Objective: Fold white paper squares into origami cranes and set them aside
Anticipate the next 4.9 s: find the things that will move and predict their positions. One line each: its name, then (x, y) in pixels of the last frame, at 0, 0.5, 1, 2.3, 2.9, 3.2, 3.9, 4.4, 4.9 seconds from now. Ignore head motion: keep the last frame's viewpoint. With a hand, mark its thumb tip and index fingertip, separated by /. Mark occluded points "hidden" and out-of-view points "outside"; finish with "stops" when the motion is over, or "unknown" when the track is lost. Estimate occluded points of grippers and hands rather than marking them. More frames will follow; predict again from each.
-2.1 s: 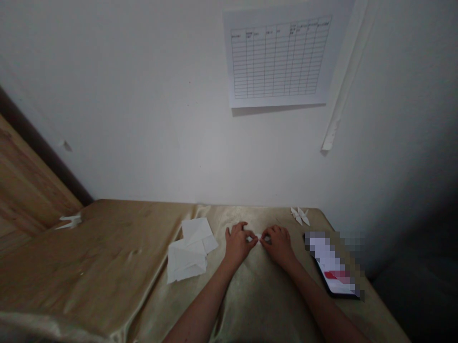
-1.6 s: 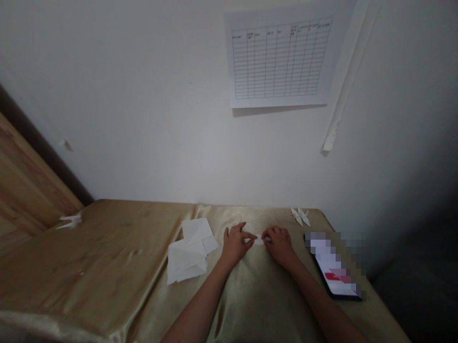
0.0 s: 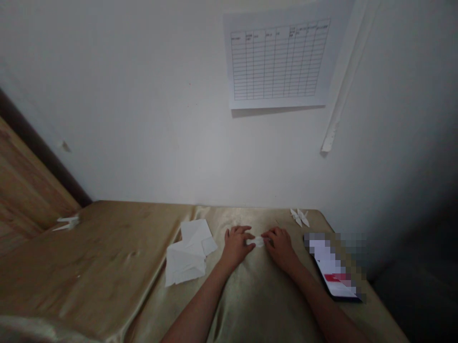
left hand: (253, 247)/(256, 240) (253, 245)/(256, 239) (255, 243)/(258, 231) (257, 246)/(259, 245) stops

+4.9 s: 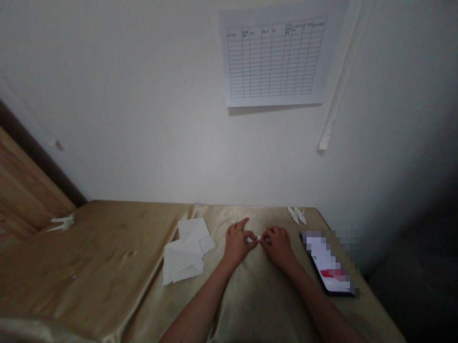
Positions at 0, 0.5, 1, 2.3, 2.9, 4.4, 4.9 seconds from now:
left hand: (256, 243)/(256, 241) (255, 243)/(256, 238) (253, 244)/(255, 238) (251, 240)/(257, 235) (253, 240)/(250, 226) (251, 247)/(253, 241) (253, 245)/(254, 241)

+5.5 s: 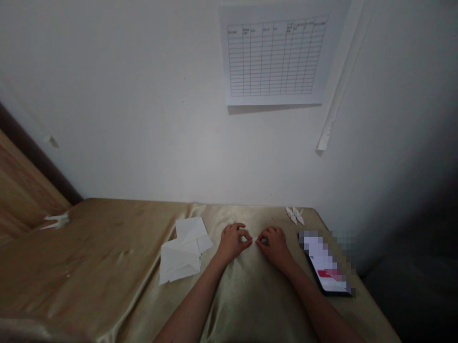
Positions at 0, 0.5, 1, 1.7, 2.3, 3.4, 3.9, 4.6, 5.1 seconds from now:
small folded white origami paper: (254, 240) (254, 241) (255, 240) (256, 240) (254, 240) (252, 240) (255, 231) stops
right hand: (258, 240)/(258, 242) (259, 241)/(258, 242) (257, 241)/(257, 237) (268, 240)/(262, 236) (258, 241)/(260, 237) (260, 241)/(257, 241) (265, 232)/(263, 229) (261, 237)/(254, 236) (257, 238)/(254, 236)

